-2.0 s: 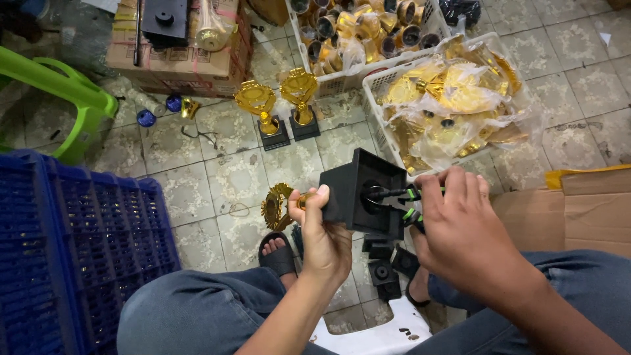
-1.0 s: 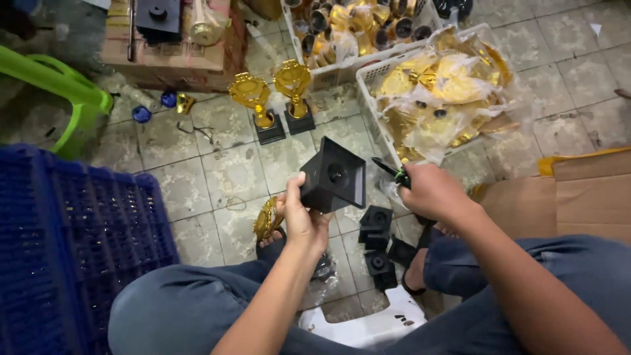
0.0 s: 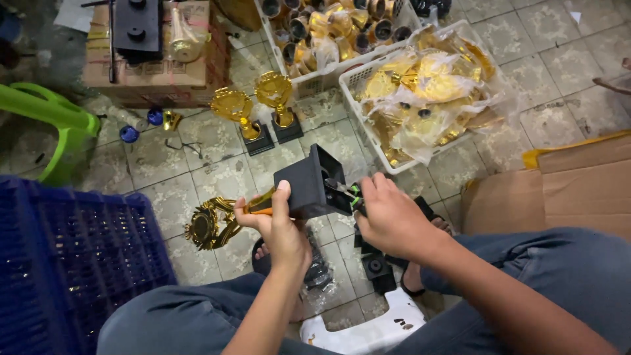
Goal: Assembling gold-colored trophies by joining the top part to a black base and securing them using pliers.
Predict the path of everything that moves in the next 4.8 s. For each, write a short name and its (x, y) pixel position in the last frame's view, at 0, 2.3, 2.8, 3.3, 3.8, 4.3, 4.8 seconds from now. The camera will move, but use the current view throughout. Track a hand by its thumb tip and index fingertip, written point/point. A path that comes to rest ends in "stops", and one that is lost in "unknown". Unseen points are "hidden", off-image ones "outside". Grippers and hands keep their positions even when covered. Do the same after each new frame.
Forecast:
gold trophy with black base: (296, 192) hidden hidden (219, 196) (216, 159) (221, 175) (251, 180)
green and black pliers: (353, 196) (344, 250) stops
right hand: (358, 218)/(363, 194) (403, 197)/(401, 197) (399, 194)/(400, 189) (390, 185)/(393, 186) (395, 187)/(401, 188) (385, 158)/(378, 144) (384, 194)/(337, 165)

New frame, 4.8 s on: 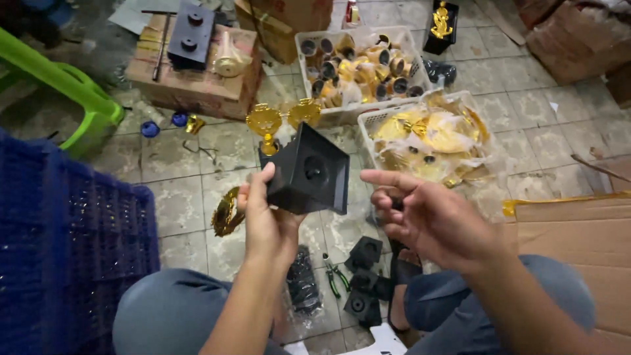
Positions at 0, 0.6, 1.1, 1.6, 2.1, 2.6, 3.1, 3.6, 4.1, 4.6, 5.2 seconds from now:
gold trophy with black base: (288, 180) (334, 206) (341, 212) stops
left hand: (272, 162)/(253, 185) (320, 192)/(290, 196) (328, 200)/(302, 202) (329, 200)/(302, 203) (329, 200)/(299, 201) (330, 200)/(298, 198) (330, 200)/(296, 197) (332, 199)/(296, 196) (330, 199)/(292, 198) (329, 198)/(288, 194) (327, 199)/(288, 195)
right hand: (406, 207)/(366, 179) (389, 218)/(393, 202) (386, 223)/(388, 200) (387, 225)/(388, 209) (387, 225)/(386, 212) (386, 223)/(387, 210) (388, 224)/(389, 210) (388, 222)/(388, 215) (384, 226)/(386, 217) (383, 226)/(384, 215) (383, 226)/(383, 212)

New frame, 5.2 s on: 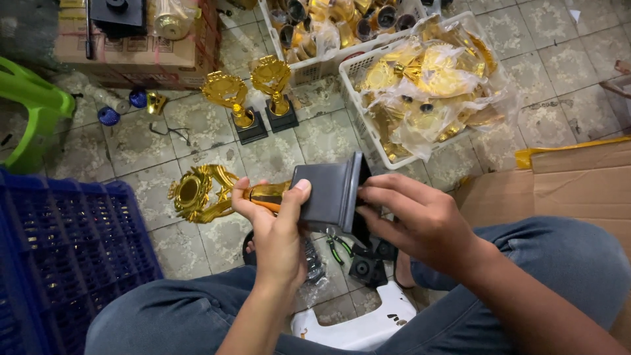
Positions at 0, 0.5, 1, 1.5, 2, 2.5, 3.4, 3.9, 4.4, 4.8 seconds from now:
gold trophy with black base: (313, 194) (313, 193) (312, 196) (314, 196) (315, 194) (322, 197) (324, 198) (326, 198) (319, 197) (316, 193)
left hand: (294, 186)/(251, 184) (295, 186)/(251, 184) (293, 184)/(268, 186) (295, 185)/(262, 186) (298, 185)/(266, 185) (306, 185)/(272, 183) (308, 183)/(283, 184) (313, 183)/(290, 186) (306, 181)/(280, 187) (314, 179)/(262, 181)
right hand: (362, 212)/(361, 197) (358, 211)/(366, 202) (371, 205)/(367, 186) (358, 213)/(361, 195) (363, 211)/(362, 196) (366, 208)/(376, 202) (366, 212)/(368, 198) (365, 210)/(371, 201) (365, 203)/(356, 194) (357, 201)/(354, 192)

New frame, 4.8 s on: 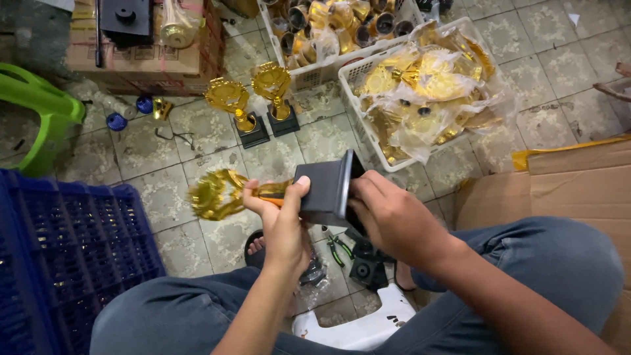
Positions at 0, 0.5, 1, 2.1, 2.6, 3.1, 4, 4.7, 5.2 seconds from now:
left hand: (310, 179)/(261, 181) (306, 178)/(247, 170) (300, 176)/(261, 174) (309, 173)/(250, 173) (302, 171)/(272, 178) (306, 175)/(278, 177) (307, 178)/(281, 180) (303, 176)/(283, 175) (309, 178)/(290, 178)
right hand: (352, 200)/(349, 192) (351, 199)/(351, 188) (345, 200)/(354, 191) (350, 186)/(351, 196) (352, 194)/(349, 185) (356, 197)/(355, 189) (355, 197)/(353, 189) (359, 203)/(368, 197) (358, 211)/(366, 191)

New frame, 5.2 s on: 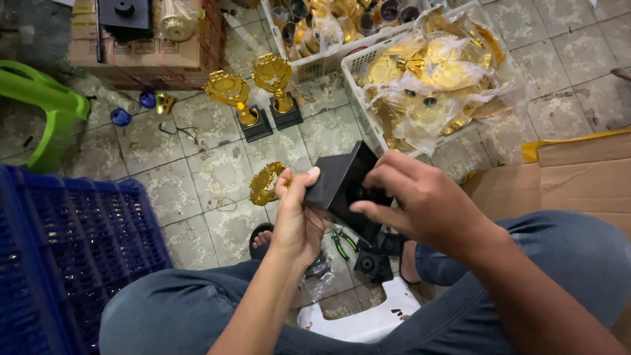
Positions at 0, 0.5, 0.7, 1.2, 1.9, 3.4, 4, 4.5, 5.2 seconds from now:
gold trophy with black base: (323, 186) (320, 184) (321, 186) (319, 184) (321, 184) (319, 180) (315, 178) stops
left hand: (309, 173)/(291, 172) (307, 172)/(296, 184) (309, 172)/(295, 183) (308, 172)/(299, 188) (304, 171)/(287, 175) (303, 169)/(278, 167) (299, 167)/(274, 167) stops
right hand: (359, 207)/(367, 186) (361, 200)/(352, 183) (354, 198)/(350, 188) (367, 193)/(357, 165) (365, 187)/(359, 182) (353, 194)/(357, 182) (364, 192)/(358, 180) (357, 204)/(355, 196) (362, 197)/(364, 188)

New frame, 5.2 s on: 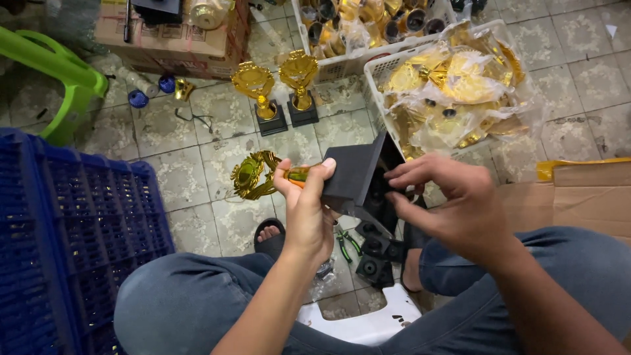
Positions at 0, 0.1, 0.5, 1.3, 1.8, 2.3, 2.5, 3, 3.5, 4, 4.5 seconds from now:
right hand: (391, 198)/(395, 189) (390, 197)/(395, 189) (388, 195)/(385, 178) (385, 193)/(384, 178) (385, 196)/(388, 184) (387, 200)/(393, 180) (393, 197)/(392, 180) (390, 197)/(393, 182) (395, 196)/(392, 184) (394, 198)/(392, 179) (391, 201)/(400, 186)

